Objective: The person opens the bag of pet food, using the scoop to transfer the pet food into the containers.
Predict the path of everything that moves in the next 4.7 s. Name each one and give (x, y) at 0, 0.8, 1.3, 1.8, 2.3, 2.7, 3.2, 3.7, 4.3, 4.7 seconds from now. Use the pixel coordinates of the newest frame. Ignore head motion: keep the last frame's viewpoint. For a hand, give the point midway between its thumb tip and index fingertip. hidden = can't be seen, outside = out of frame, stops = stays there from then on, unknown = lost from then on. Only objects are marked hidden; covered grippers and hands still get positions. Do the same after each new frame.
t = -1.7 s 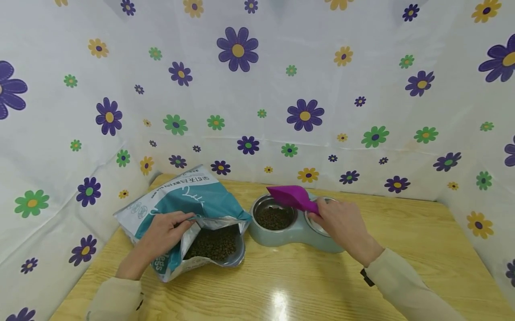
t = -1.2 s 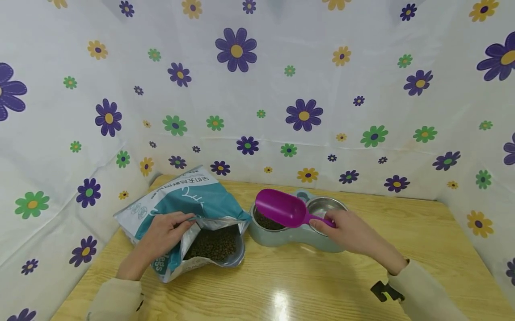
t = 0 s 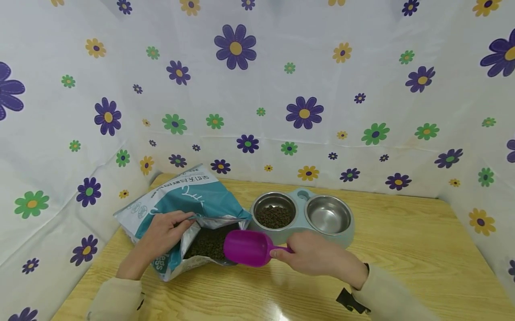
magenta plastic scoop: (253, 249) (242, 251) (238, 250) (234, 250) (232, 250) (233, 251) (235, 257) (237, 254) (248, 242) (268, 225)
right hand: (273, 253) (257, 249) (254, 250) (253, 252) (255, 258) (258, 263) (264, 270) (267, 270) (275, 264) (291, 248)

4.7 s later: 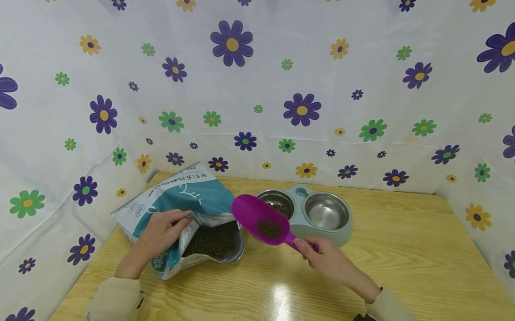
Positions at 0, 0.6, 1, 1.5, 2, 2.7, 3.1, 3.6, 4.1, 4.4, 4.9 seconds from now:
magenta plastic scoop: (266, 223) (289, 205) (290, 203) (293, 202) (293, 200) (294, 194) (288, 208) (265, 241) (251, 246) (251, 249) (244, 246)
right hand: (289, 245) (310, 224) (309, 220) (307, 217) (303, 216) (305, 214) (308, 225) (292, 247) (273, 253) (264, 261) (250, 265)

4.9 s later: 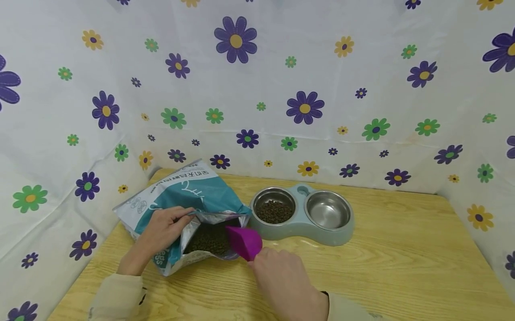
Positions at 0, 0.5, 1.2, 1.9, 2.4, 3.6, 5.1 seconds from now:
magenta plastic scoop: (246, 243) (239, 246) (233, 245) (239, 249) (251, 247) (300, 206) (292, 203)
right hand: (252, 263) (251, 256) (252, 251) (265, 258) (284, 258) (316, 223) (298, 218)

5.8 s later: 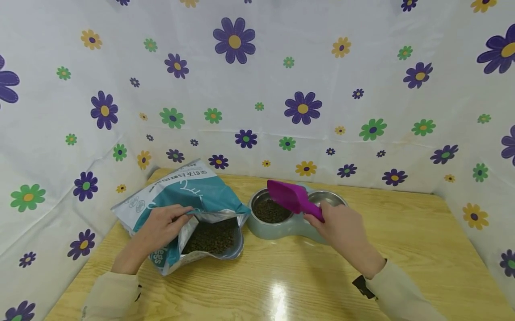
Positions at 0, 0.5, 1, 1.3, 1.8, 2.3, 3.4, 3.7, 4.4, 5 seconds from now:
magenta plastic scoop: (293, 198) (278, 222) (256, 243) (246, 245) (238, 242) (232, 243) (234, 246) (240, 243) (272, 218) (296, 204)
right hand: (303, 218) (304, 235) (277, 250) (264, 251) (251, 241) (252, 246) (265, 256) (273, 254) (300, 233) (318, 212)

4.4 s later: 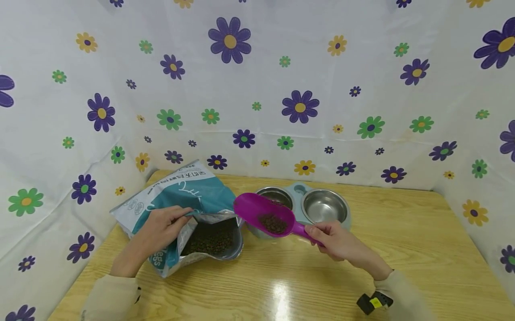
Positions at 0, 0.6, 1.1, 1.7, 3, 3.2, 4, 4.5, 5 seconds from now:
magenta plastic scoop: (270, 218) (294, 204) (295, 197) (290, 198) (271, 240) (259, 245) (236, 244) (232, 244) (239, 246)
right hand: (299, 232) (317, 211) (308, 202) (296, 204) (296, 251) (285, 253) (247, 243) (252, 244) (264, 254)

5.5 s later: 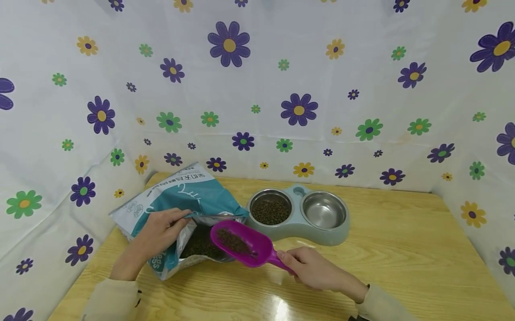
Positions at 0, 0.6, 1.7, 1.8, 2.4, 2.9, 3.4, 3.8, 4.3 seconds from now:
magenta plastic scoop: (247, 246) (289, 222) (345, 211) (344, 211) (343, 206) (340, 206) (341, 208) (346, 206) (331, 212)
right hand: (274, 259) (311, 243) (360, 229) (360, 228) (357, 223) (355, 224) (354, 226) (359, 226) (347, 232)

